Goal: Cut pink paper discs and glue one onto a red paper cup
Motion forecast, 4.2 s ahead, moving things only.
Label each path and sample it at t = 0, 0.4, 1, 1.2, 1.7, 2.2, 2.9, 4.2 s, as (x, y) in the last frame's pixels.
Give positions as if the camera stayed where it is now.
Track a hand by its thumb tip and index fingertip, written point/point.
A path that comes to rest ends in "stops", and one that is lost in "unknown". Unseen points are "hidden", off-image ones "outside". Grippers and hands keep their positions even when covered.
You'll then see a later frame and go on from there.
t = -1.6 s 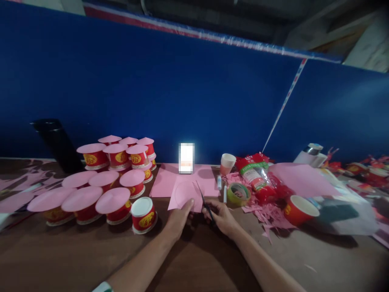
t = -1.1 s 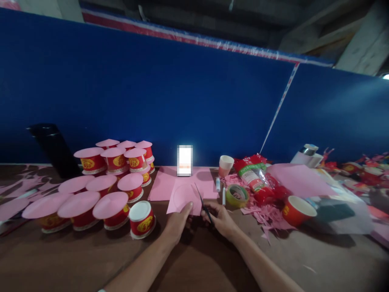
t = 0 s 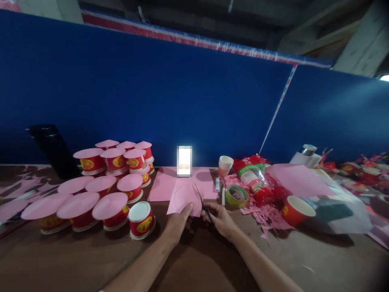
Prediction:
left hand: (192, 203)/(193, 216) (192, 203)/(193, 214) (192, 202)/(191, 206) stops

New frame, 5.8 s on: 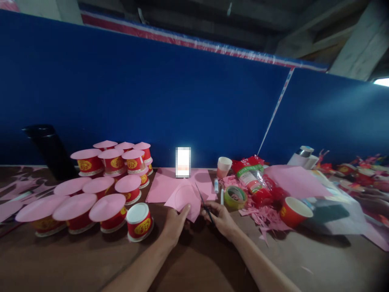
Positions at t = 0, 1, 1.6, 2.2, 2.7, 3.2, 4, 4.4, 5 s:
black-handled scissors: (204, 204) (204, 204) (208, 202) (208, 199) (208, 198) (209, 199) (210, 199) stops
right hand: (202, 212)/(200, 208) (203, 211)/(201, 208) (205, 208)/(208, 202) (209, 205)/(210, 204) (209, 204)/(210, 205) (208, 203)/(210, 205) (208, 204)/(211, 204) (210, 203)/(214, 204) (211, 203)/(216, 209)

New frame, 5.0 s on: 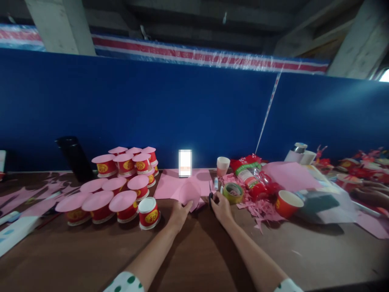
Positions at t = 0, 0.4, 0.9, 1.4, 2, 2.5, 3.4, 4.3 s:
left hand: (194, 201)/(191, 205) (193, 199)/(192, 199) (192, 198)/(192, 196) stops
right hand: (210, 197)/(214, 202) (209, 197)/(212, 200) (208, 196)/(213, 198) (210, 196)/(214, 201) (211, 198)/(214, 199) (211, 197)/(214, 200) (211, 196)/(212, 192) (211, 196)/(212, 192)

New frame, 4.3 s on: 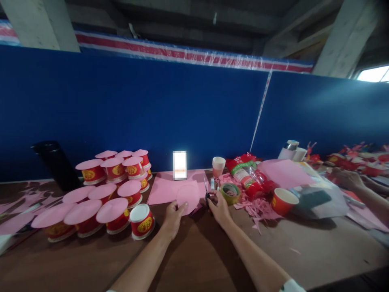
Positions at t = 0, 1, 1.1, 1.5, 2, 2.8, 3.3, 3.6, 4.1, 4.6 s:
pink paper piece with a circle outline: (188, 197) (189, 199) (189, 199) (188, 199) (189, 199) (184, 196) (182, 196) (180, 197) (181, 197) (184, 197)
black-handled scissors: (207, 194) (207, 195) (207, 194) (206, 194) (207, 194) (201, 199) (200, 200) (204, 199) (200, 199) (200, 202)
right hand: (207, 199)/(209, 193) (207, 199)/(208, 194) (207, 199)/(208, 194) (207, 199)/(208, 193) (207, 199)/(208, 193) (199, 208)/(200, 202) (197, 211)/(198, 205) (199, 206)/(200, 201) (198, 210)/(197, 201) (198, 211)/(196, 203)

